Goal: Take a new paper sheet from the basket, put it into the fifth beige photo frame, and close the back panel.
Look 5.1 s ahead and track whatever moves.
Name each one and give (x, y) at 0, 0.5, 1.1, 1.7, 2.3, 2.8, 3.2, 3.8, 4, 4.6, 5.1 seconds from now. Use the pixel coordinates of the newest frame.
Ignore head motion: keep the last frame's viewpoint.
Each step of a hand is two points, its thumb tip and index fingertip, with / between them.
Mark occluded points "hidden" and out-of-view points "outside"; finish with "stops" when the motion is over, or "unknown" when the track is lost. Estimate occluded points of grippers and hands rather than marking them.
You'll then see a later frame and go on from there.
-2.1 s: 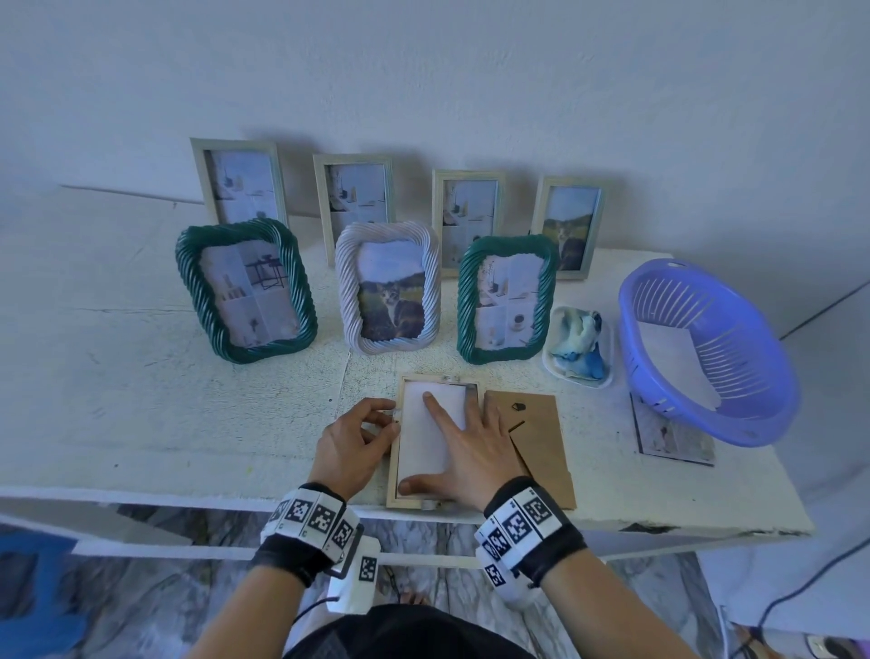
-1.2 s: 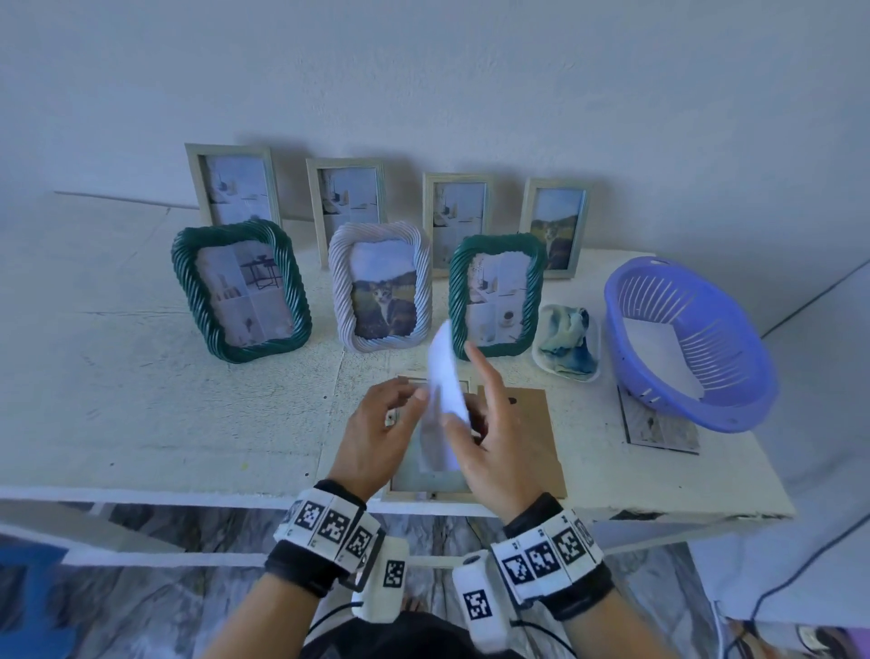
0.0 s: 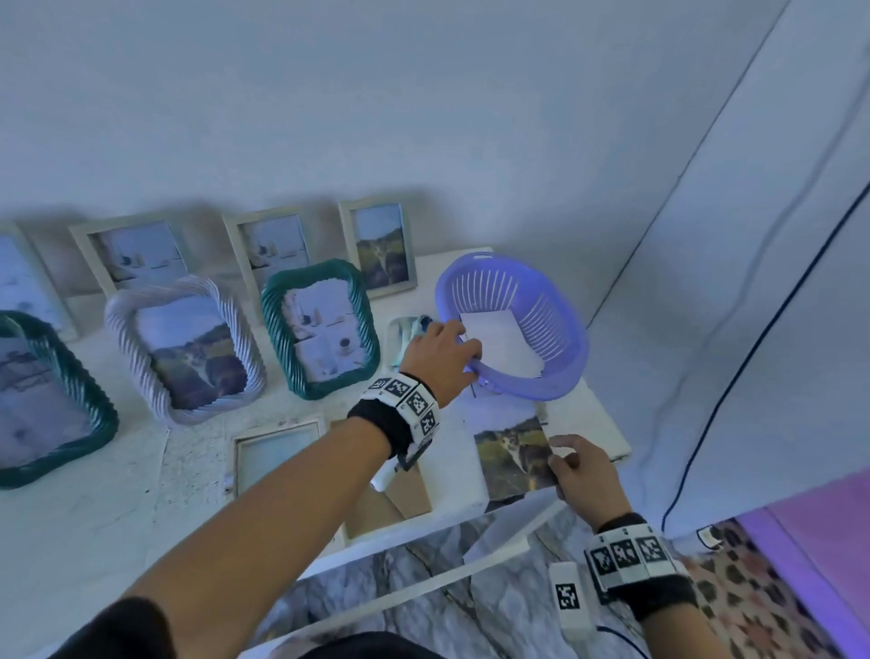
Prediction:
brown back panel: (387, 495) (387, 495) (387, 495) (387, 495) (387, 495) (387, 495) (387, 495) (365, 466) (375, 467) (270, 494) (274, 493)
cat photo sheet with white back: (508, 446) (504, 397) (504, 410) stops
cat photo sheet with white back: (500, 342) (500, 342) (500, 342) (493, 350) (429, 278) (260, 457) (275, 489) (277, 494) (277, 494) hidden hidden
left hand: (476, 369)/(475, 352) (478, 348)/(476, 333) (474, 374)/(471, 356) (474, 373)/(470, 358) (357, 329)/(359, 307) (214, 474)/(215, 464) (228, 514)/(223, 486) stops
right hand: (556, 458)/(548, 449) (537, 386)/(542, 392) (539, 271)/(544, 270) (486, 335)/(482, 290) (444, 223)/(426, 214) (291, 441)/(290, 434) (304, 472)/(307, 467) (342, 466)/(363, 438) (367, 473)/(387, 441) (255, 497)/(287, 461) (258, 494)/(294, 464)

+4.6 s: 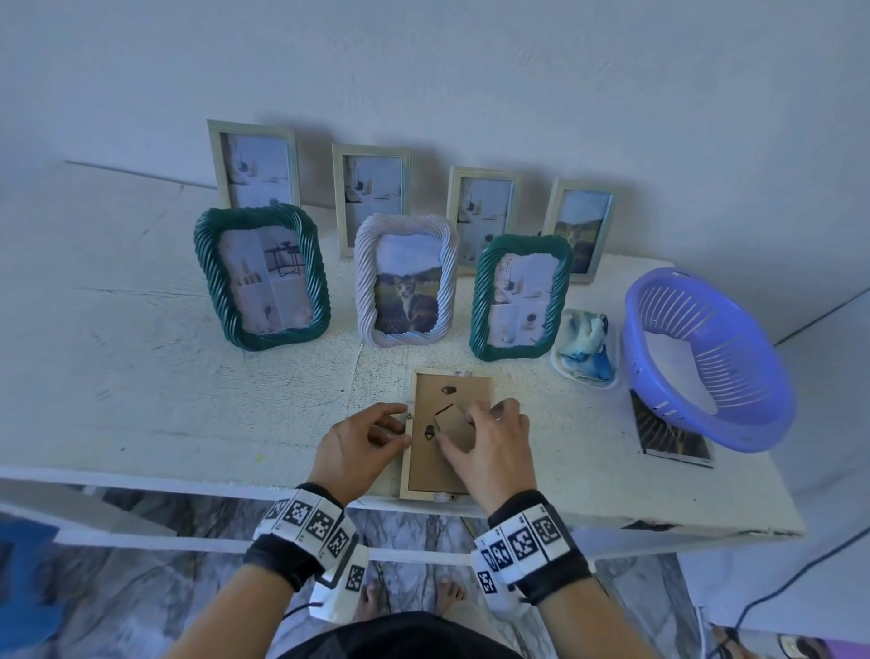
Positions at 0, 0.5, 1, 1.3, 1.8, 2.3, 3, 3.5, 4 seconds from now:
right hand: (439, 431)/(464, 409) (441, 429)/(469, 414) (439, 434)/(467, 417) (456, 436)/(467, 420) (492, 433)/(487, 422) (483, 427)/(497, 421) (482, 422)/(500, 423) (472, 396)/(463, 364) (462, 423)/(465, 381)

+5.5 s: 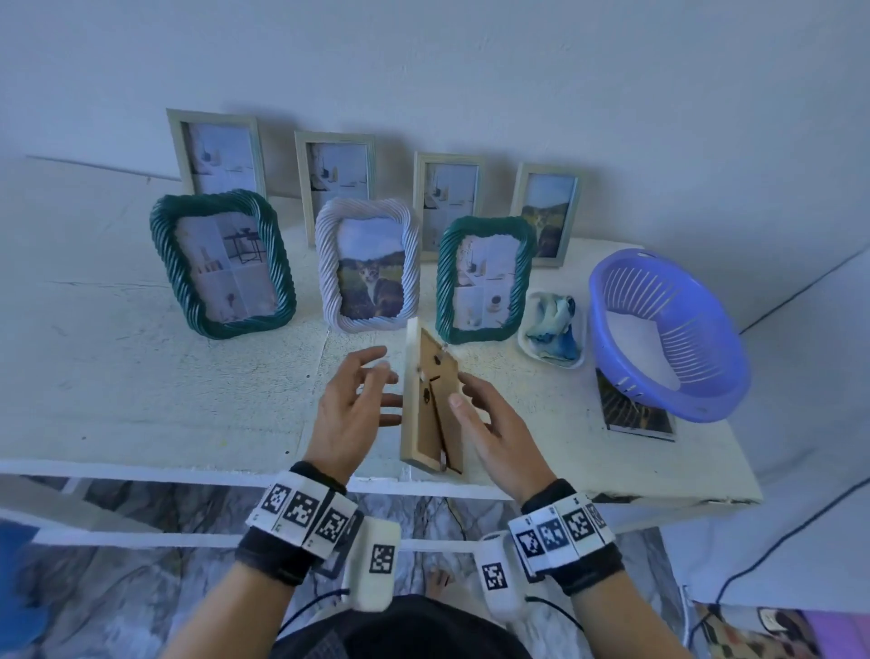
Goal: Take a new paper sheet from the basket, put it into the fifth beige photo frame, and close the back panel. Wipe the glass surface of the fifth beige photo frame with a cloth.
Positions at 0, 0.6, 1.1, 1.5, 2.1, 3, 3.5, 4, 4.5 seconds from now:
beige photo frame: (428, 398) (487, 400) (431, 388) (412, 382) (405, 394) (377, 386) (373, 388) (365, 382) (359, 389)
cat photo sheet with white back: hidden (487, 400) (432, 388) (412, 382) (400, 397) (376, 386) (372, 386) (365, 382) (359, 389)
blue and white cloth: (552, 327) (552, 327) (551, 304) (548, 316) (416, 354) (363, 382) (361, 402) (378, 387) (368, 408)
left hand: (381, 363)/(389, 349) (443, 363)/(446, 350) (394, 344)/(395, 318) (375, 342)/(369, 307) (376, 349)/(366, 311) (343, 341)/(336, 302) (334, 345)/(325, 303) (329, 337)/(320, 297) (321, 343)/(313, 306)
right hand: (457, 397)/(454, 372) (533, 392)/(517, 390) (540, 319)/(552, 301) (544, 332)/(547, 315) (419, 380)/(407, 358) (384, 407)/(359, 396) (382, 421)/(359, 416) (403, 421)/(379, 395) (393, 438)/(369, 413)

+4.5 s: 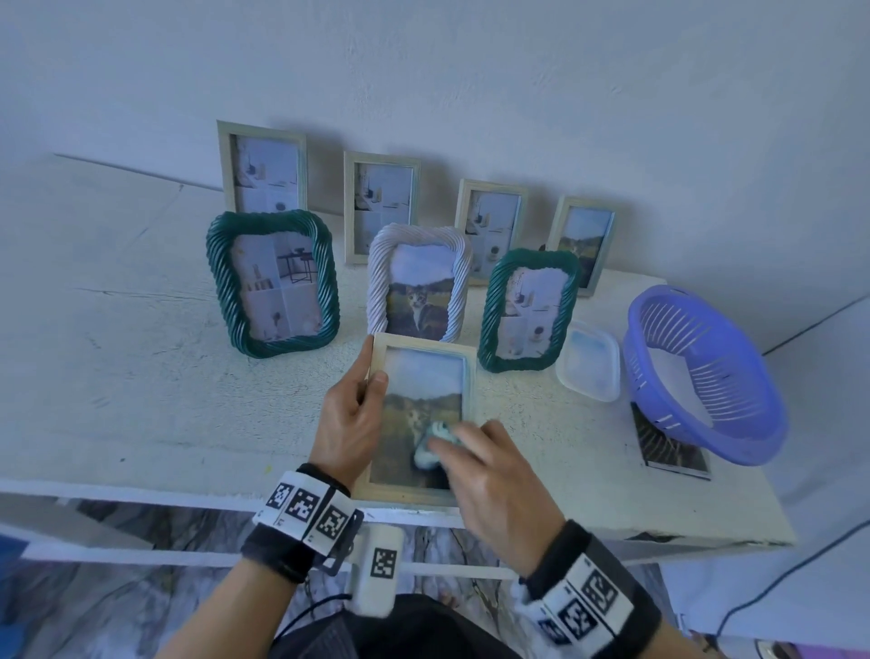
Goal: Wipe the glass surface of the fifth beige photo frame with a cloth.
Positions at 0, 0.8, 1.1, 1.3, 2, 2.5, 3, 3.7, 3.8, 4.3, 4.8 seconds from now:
beige photo frame: (416, 421) (417, 415) (423, 428) (419, 428) (415, 425) (423, 418) (440, 406) (489, 403) (503, 401) (515, 387) (538, 395)
cat photo sheet with white back: (416, 421) (412, 418) (418, 430) (413, 430) (401, 429) (425, 416) (459, 403) (520, 403) (536, 401) (558, 400) (581, 398)
blue and white cloth: (432, 444) (405, 449) (441, 388) (434, 408) (394, 392) (447, 476) (581, 350) stops
left hand: (379, 373)/(370, 334) (371, 369)/(362, 332) (379, 376)/(368, 337) (378, 374)/(367, 337) (369, 366)/(364, 330) (384, 369)/(378, 333) (424, 356)/(416, 322) (487, 355)/(487, 343) (516, 355)/(499, 341) (620, 367)/(576, 372) (620, 384)/(553, 348)
right hand: (453, 475)/(429, 449) (432, 469)/(400, 455) (466, 417)/(441, 394) (455, 440)/(430, 419) (412, 407)/(393, 397) (453, 478)/(431, 461) (580, 360)/(578, 342) (575, 386)/(557, 392) (584, 385)/(579, 391) (576, 416)/(573, 388) (632, 383)/(609, 406)

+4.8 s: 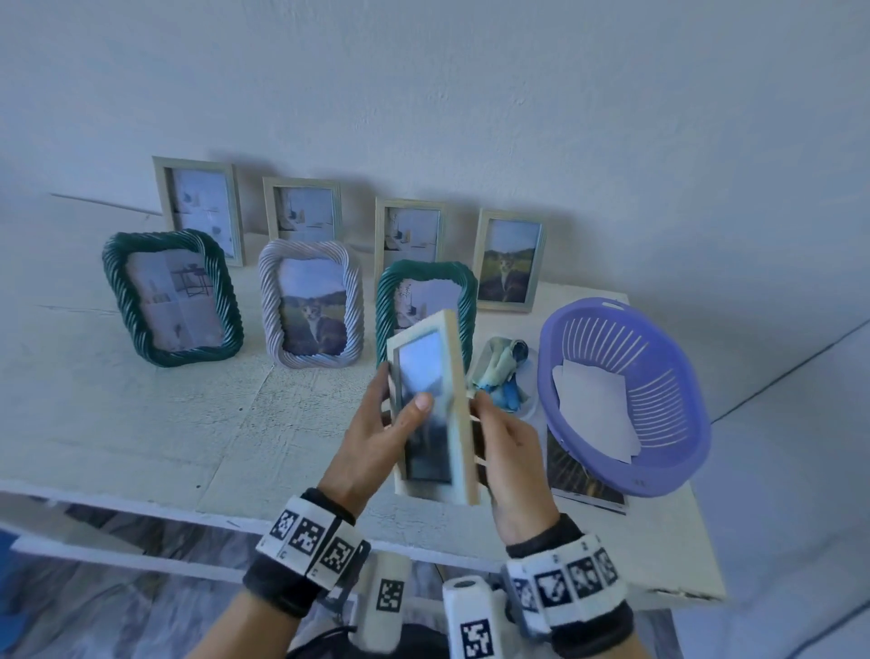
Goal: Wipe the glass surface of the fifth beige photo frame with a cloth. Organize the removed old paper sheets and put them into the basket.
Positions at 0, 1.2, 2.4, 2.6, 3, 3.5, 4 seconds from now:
beige photo frame: (431, 409) (58, 133) (122, 218) (122, 218) (122, 218) (122, 218) hidden
cat photo sheet with white back: (426, 409) outside (79, 195) (79, 195) (79, 195) hidden hidden
purple plastic basket: (623, 395) (623, 395) (623, 395) (623, 395) (623, 395) (623, 395) (654, 375)
left hand: (424, 390)/(403, 356) outside outside/(15, 166) outside (58, 241)/(88, 249) (440, 397)/(452, 400) (558, 404)/(564, 387)
right hand: (476, 393)/(448, 417) (16, 67)/(10, 7) (48, 139)/(70, 102) (33, 136)/(45, 93) (108, 143)/(105, 122) (509, 426)/(519, 393) (667, 416)/(661, 393)

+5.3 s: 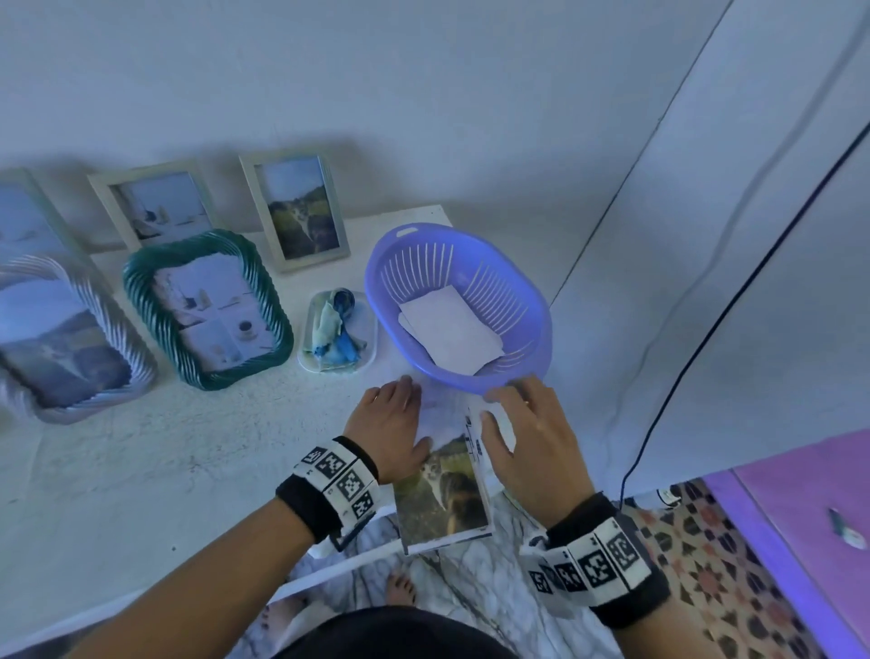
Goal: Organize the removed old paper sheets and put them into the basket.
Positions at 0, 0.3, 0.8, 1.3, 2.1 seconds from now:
cat photo sheet with white back: (440, 481) (450, 505) (380, 449) (359, 419) (446, 324)
stack of photo sheets: (440, 481) (450, 505) (383, 440) (359, 419) (446, 324)
left hand: (434, 435)/(417, 380) (438, 452)/(419, 401) (354, 438)/(361, 409) (341, 430)/(336, 399) (405, 339)/(389, 324)
right hand: (489, 418)/(487, 407) (476, 508)/(482, 496) (422, 458)/(419, 454) (388, 433)/(389, 414) (487, 285)/(492, 262)

